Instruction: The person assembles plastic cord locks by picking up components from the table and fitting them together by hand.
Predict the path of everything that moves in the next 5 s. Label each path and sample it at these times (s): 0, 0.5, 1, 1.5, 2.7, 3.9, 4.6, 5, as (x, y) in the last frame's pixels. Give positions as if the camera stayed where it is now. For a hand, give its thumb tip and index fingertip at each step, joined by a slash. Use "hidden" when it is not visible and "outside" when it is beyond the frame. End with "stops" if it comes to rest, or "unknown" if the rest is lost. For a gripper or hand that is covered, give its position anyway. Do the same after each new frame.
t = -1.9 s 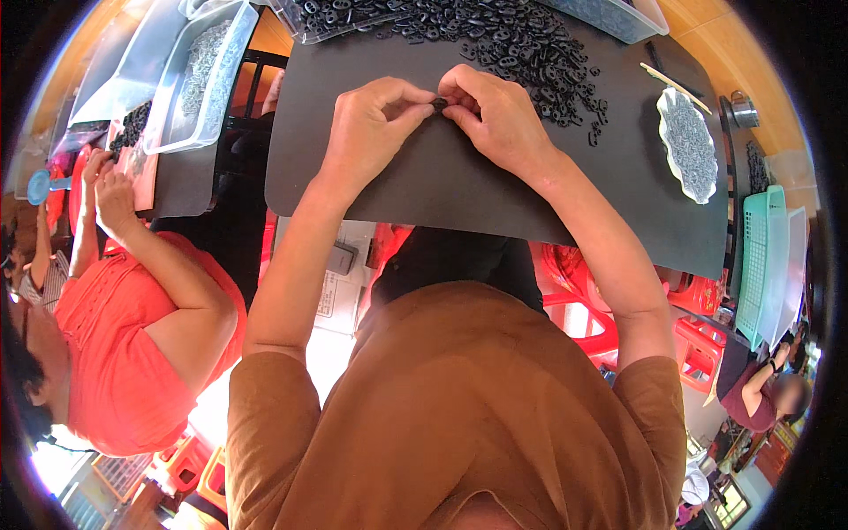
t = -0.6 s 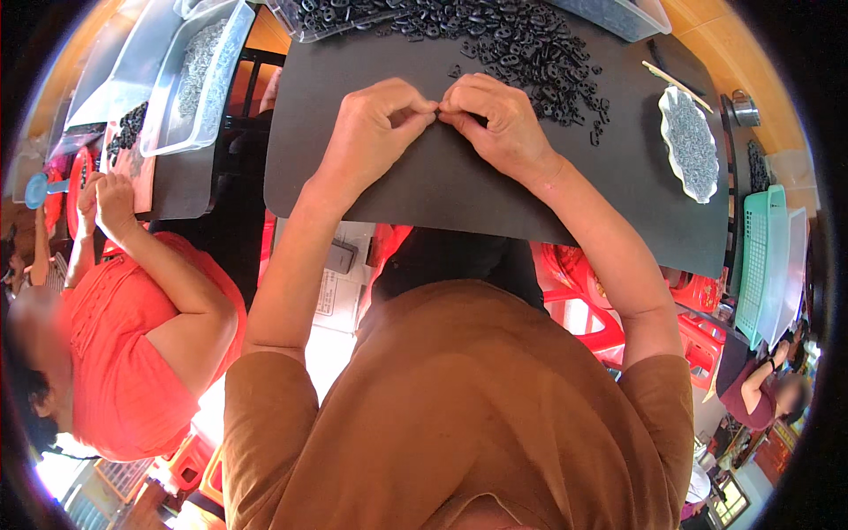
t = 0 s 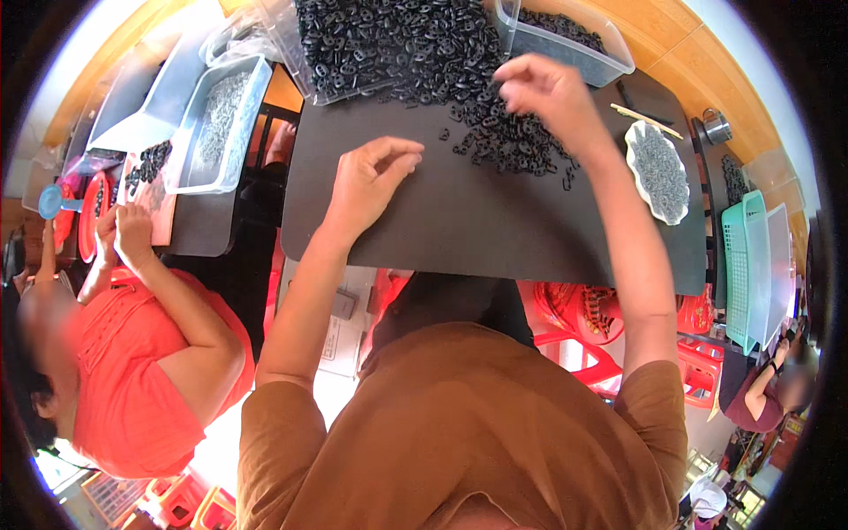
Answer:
left hand: (413, 160)/(417, 153) (435, 179)/(438, 139) (513, 148)/(513, 99) (487, 124)/(495, 105) (445, 120)/(449, 91) (458, 131)/(463, 114) (463, 138)/(469, 121) (459, 132)/(463, 118)
right hand: (506, 86)/(498, 75) (610, 63)/(610, 55) (642, 124)/(653, 110) (649, 151)/(653, 143) (539, 117)/(542, 99) (532, 120)/(535, 101) (515, 146)/(520, 110) (626, 145)/(631, 129)

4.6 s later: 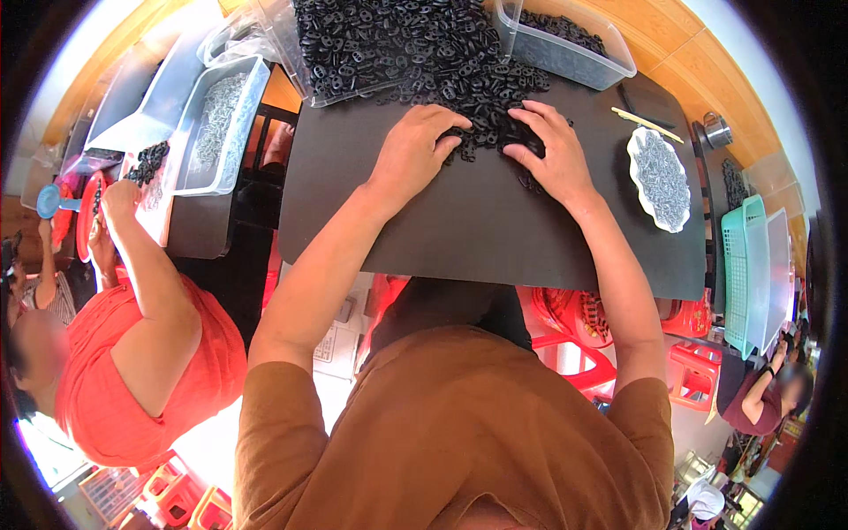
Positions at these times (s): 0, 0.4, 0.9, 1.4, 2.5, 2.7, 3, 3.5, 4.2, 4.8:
left hand: (458, 141)/(464, 124) (453, 135)/(458, 121) (452, 138)/(458, 123) (530, 184)/(538, 169) (493, 139)/(502, 131) (475, 128)/(482, 119) (436, 148)/(440, 140) (452, 151)/(455, 140) (440, 155)/(436, 143) (446, 142)/(445, 138)
right hand: (511, 149)/(516, 112) (622, 147)/(628, 131) (645, 173)/(648, 170) (650, 167)/(653, 166) (543, 144)/(538, 131) (540, 145)/(532, 132) (545, 139)/(541, 132) (503, 138)/(499, 129) (474, 143)/(468, 132) (472, 137)/(472, 133)

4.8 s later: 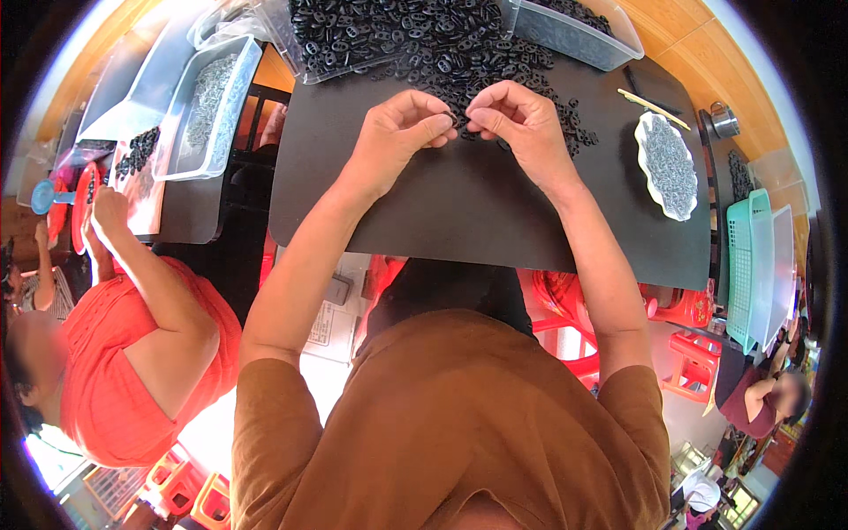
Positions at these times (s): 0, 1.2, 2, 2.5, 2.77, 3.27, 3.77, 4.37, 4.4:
left hand: (446, 117)/(445, 114) (448, 124)/(450, 122) stops
right hand: (474, 113)/(474, 109) (469, 121)/(466, 116) (468, 126)/(468, 120) (470, 124)/(470, 120) (468, 127)/(468, 123) (472, 124)/(471, 112) (466, 127)/(471, 124) (652, 358)/(597, 373) (655, 364)/(601, 382)

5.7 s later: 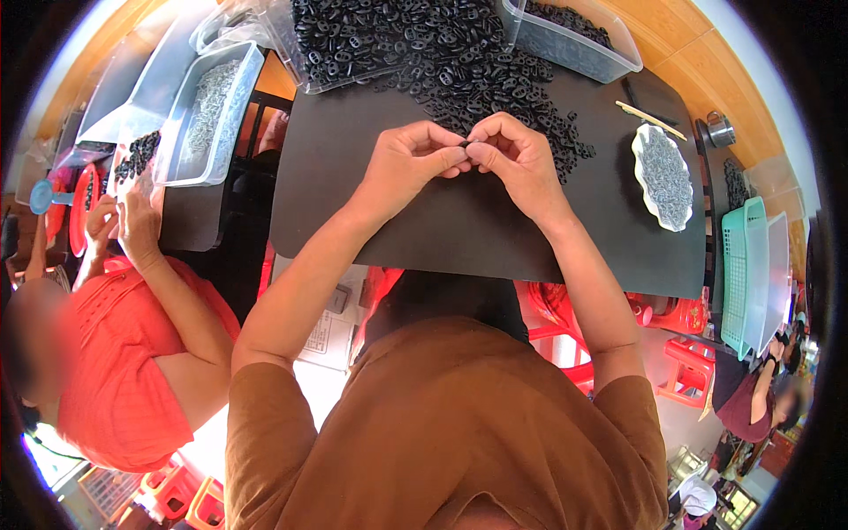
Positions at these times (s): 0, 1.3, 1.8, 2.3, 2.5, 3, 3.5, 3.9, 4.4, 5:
black cord lock plunger: (465, 143) (516, 130) (513, 127) (480, 88) (471, 96) (475, 94) (480, 92) (482, 92) (483, 91) (480, 98)
left hand: (458, 147)/(460, 144) (460, 94)/(465, 82) (460, 88)/(464, 79) (453, 89)/(460, 78) (451, 86)/(452, 77) (467, 101)/(466, 95) (460, 99)/(470, 103) (477, 114)/(479, 116) (456, 91)/(467, 82) (459, 96)/(470, 87)
right hand: (472, 148)/(471, 143) (518, 134)/(521, 128) (515, 130)/(517, 125) (487, 92)/(482, 88) (480, 101)/(475, 96) unknown

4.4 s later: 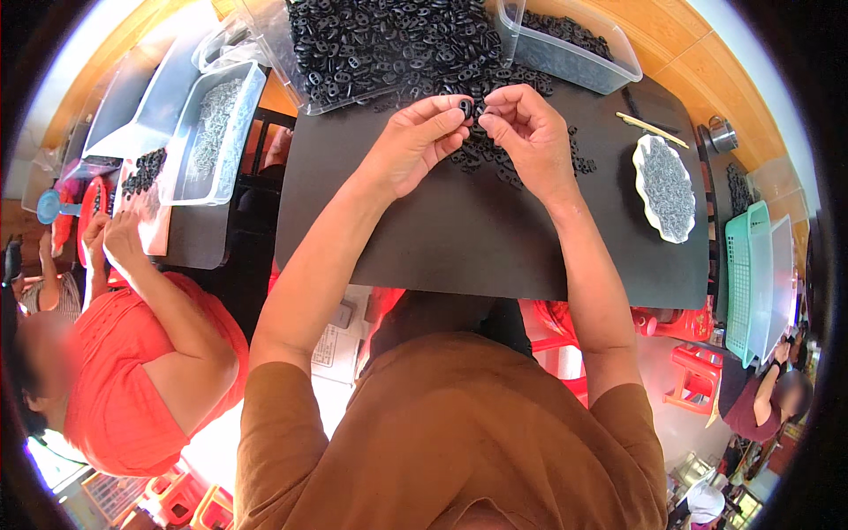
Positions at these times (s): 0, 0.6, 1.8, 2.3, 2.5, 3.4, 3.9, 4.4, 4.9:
black oval cord lock housing: (466, 109) (472, 115) (422, 179) (419, 181) (417, 182) (417, 183) (419, 184) (430, 164) (476, 136)
left hand: (454, 112)/(464, 102) (457, 117)/(468, 107) (413, 184)/(418, 173) (407, 187)/(410, 169) (407, 187)/(408, 169) (408, 189)/(410, 176) (410, 190)/(409, 182) (403, 176)/(409, 165) (423, 184)/(425, 179)
right hand: (482, 120)/(486, 106) (478, 127)/(485, 112) (430, 184)/(431, 174) (428, 185)/(426, 172) (428, 186)/(426, 172) (428, 188)/(428, 177) (427, 188)/(429, 184) (431, 174)/(430, 170) (484, 132)/(481, 126)

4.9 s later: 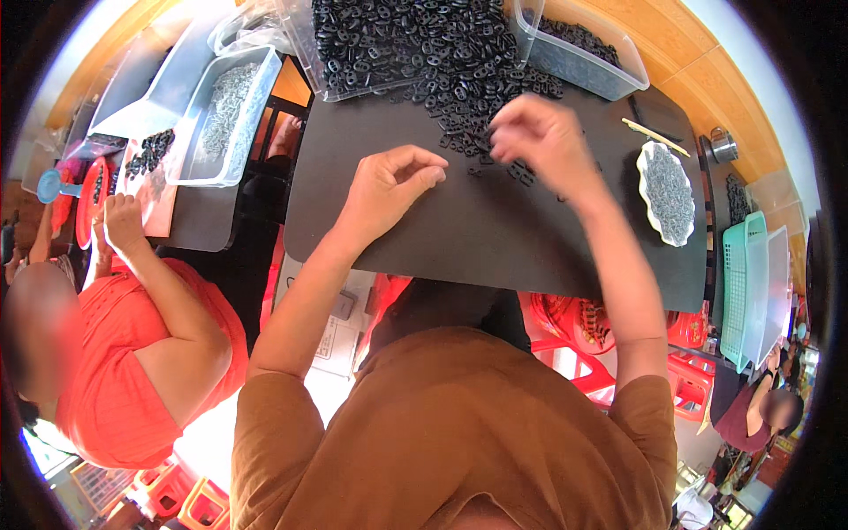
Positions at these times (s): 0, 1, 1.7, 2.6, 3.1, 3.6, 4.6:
small metal spring: hidden hidden hidden (587, 136) (523, 115) stops
left hand: (438, 173)/(440, 169) (454, 141)/(466, 118) (454, 140)/(461, 127) (471, 127)/(479, 109) (518, 123)/(514, 115) stops
right hand: (501, 127)/(498, 121) (660, 178)/(661, 172) (670, 173)/(676, 173) (593, 138)/(590, 137) (532, 112)/(526, 116) (522, 120)/(516, 121) (526, 120)/(534, 113)

